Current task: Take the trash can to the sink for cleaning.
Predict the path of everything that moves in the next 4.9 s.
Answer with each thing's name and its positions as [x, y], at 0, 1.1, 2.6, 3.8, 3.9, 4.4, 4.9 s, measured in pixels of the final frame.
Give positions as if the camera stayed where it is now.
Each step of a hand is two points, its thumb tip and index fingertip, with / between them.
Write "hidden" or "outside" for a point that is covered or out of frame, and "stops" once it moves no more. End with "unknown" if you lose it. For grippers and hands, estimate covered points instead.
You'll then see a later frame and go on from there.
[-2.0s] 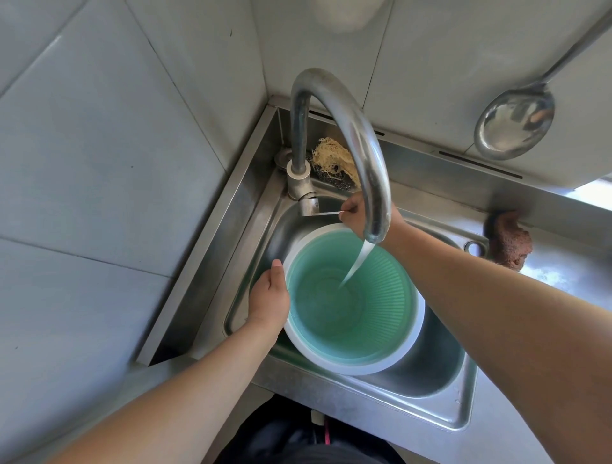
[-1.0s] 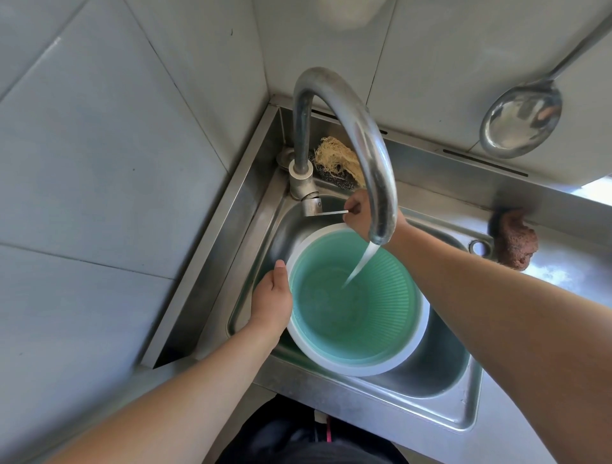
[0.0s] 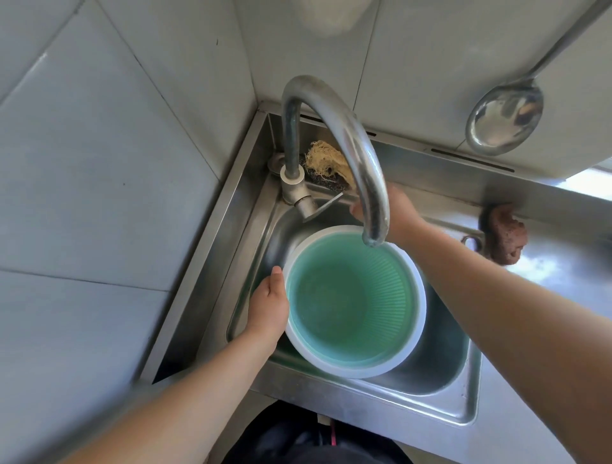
green ribbed trash can with white rim: [354, 301] [364, 284] [369, 296] [392, 299] [390, 302] [414, 316] [455, 340]
left hand: [275, 268]/[288, 275] [290, 237]/[298, 248] [286, 252]/[297, 264] [305, 263]/[317, 273] [303, 270]/[314, 276] [318, 275]/[335, 280] [356, 302]/[365, 299]
right hand: [358, 203]/[356, 198] [447, 259]/[431, 283] [452, 263]/[450, 290] [474, 270]/[470, 281] [471, 272]/[465, 278] [505, 232]/[502, 248] [517, 233]/[501, 241]

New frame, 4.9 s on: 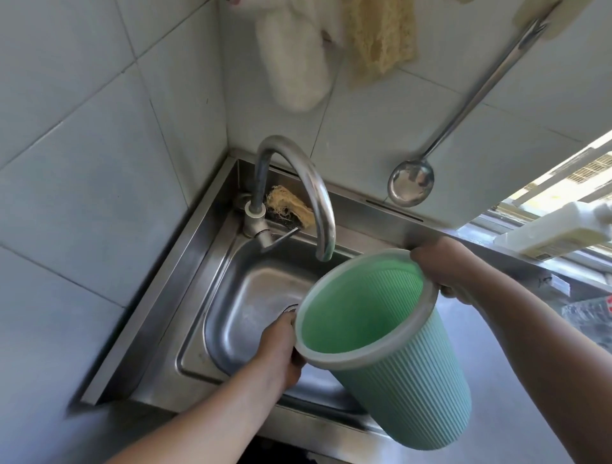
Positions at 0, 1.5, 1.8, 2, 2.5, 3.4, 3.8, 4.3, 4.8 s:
green ribbed trash can with white rim: [384, 344] [426, 373] [432, 378] [438, 380] [433, 377] [406, 348] [350, 300] [324, 317] [325, 310]
right hand: [422, 258]/[413, 265] [416, 272]/[415, 270] [424, 278]/[415, 276] [425, 276]/[415, 279] [415, 267]/[401, 273] [403, 247]/[407, 253] [405, 267]/[410, 277] [372, 308]/[381, 319] [409, 271]/[429, 261]

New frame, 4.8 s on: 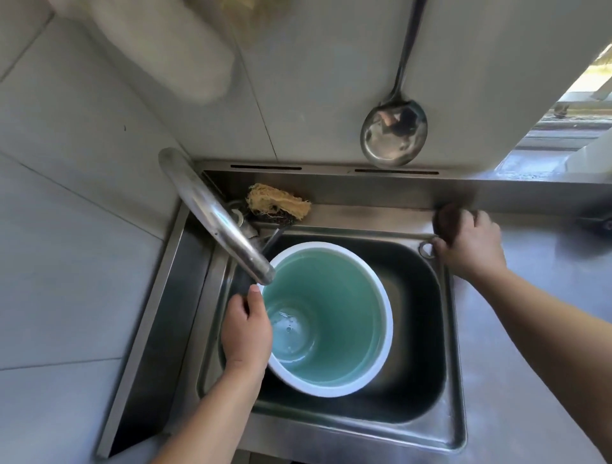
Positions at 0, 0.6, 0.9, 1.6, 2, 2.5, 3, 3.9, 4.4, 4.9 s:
green ribbed trash can with white rim: [323, 319] [332, 317] [326, 321] [325, 320] [331, 328] [329, 332] [327, 336] [315, 331] [311, 340] [312, 341]
brown cleaning cloth: [447, 223] [407, 256] [336, 279] [272, 318] [323, 364] [328, 290] [305, 363] [274, 309] [323, 336] [269, 331]
left hand: [249, 284]/[261, 302] [260, 285]/[271, 306] [258, 290]/[270, 311] [251, 291]/[263, 309] [269, 282]/[269, 307] [269, 281]/[268, 307] [272, 287]/[264, 316] [252, 297]/[243, 303] [235, 307]/[244, 316] [245, 300]/[251, 316]
right hand: [438, 238]/[465, 218] [411, 251]/[399, 256] [338, 289]/[345, 277] [265, 316]/[261, 327] [330, 371]/[323, 362] [347, 286]/[342, 280] [321, 376]/[320, 373] [273, 333]/[267, 312] [305, 349]/[314, 325] [269, 322]/[265, 330]

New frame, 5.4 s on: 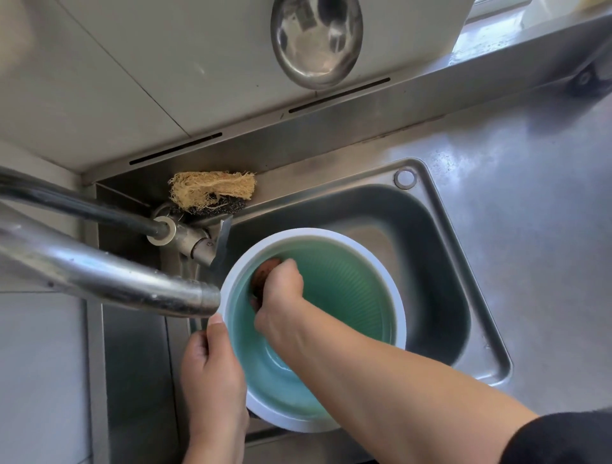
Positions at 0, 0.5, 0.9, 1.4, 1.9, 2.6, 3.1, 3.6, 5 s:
green ribbed trash can with white rim: [314, 327] [306, 332] [320, 336] [346, 352] [330, 348] [311, 353] [307, 348] [337, 337] [360, 341]
brown cleaning cloth: [265, 278] [304, 397] [326, 275] [313, 408] [323, 319] [277, 308] [293, 381] [268, 325] [384, 309]
left hand: [212, 316]/[233, 325] [209, 319]/[230, 327] [225, 307]/[238, 333] [260, 312]/[261, 351] [238, 314]/[247, 349] [216, 338]/[227, 350] [208, 331]/[226, 345] [240, 308]/[255, 323] [271, 295]/[280, 332]
right hand: [279, 263]/[261, 263] [293, 393]/[307, 396] [352, 321]/[334, 305] [301, 400]/[297, 411] [338, 348]/[320, 332] [291, 319]/[278, 296] [278, 378]/[285, 383] [262, 313]/[266, 321] [410, 314]/[398, 310]

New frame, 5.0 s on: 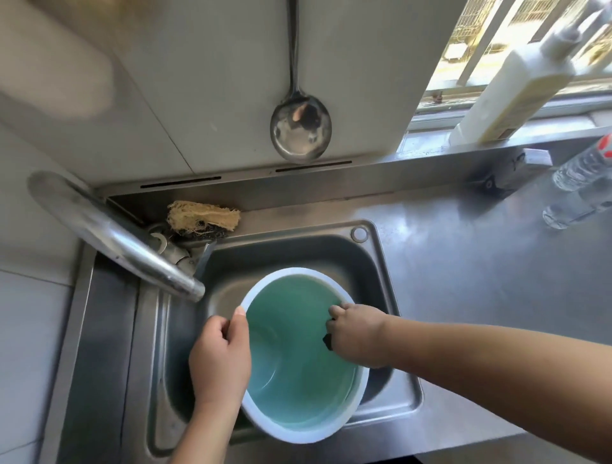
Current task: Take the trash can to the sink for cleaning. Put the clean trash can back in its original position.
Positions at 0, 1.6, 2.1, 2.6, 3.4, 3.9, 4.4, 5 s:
green ribbed trash can with white rim: [301, 355] [301, 411] outside outside outside outside outside outside
brown cleaning cloth: [329, 340] [373, 211] [373, 211] [373, 211] hidden hidden hidden hidden
left hand: [236, 308]/[238, 341] [233, 346]/[218, 375] [393, 373]/[351, 350] outside outside outside outside outside
right hand: [347, 343]/[339, 340] outside outside outside outside outside outside outside

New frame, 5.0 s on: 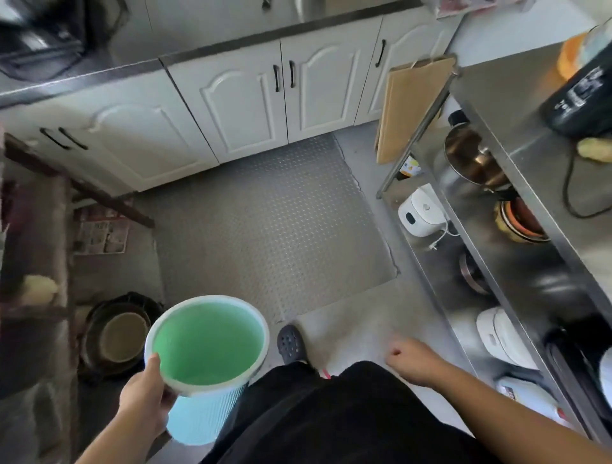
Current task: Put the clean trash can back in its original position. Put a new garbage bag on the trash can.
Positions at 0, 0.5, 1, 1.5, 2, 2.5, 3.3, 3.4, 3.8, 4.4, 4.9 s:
green ribbed trash can with white rim: [207, 364] [256, 229] [307, 144] [338, 150] [338, 157] stops
left hand: [159, 353]/[167, 363] [226, 208]/[228, 223] [283, 129]/[286, 136] [318, 140]/[323, 146] [321, 152]/[324, 155] [319, 160]/[321, 166] [323, 120]/[324, 122] [319, 116]/[320, 117] [297, 111]/[295, 107] [391, 151]/[388, 152] [465, 238]/[459, 237]
right hand: [395, 361]/[404, 365] [419, 272]/[427, 273] [366, 174]/[373, 172] [346, 196]/[346, 200] [345, 189]/[346, 192] [348, 190]/[350, 193] [374, 154]/[377, 154] [372, 157]/[373, 162] [387, 167]/[383, 171] [403, 310]/[397, 308] [437, 408]/[439, 411]

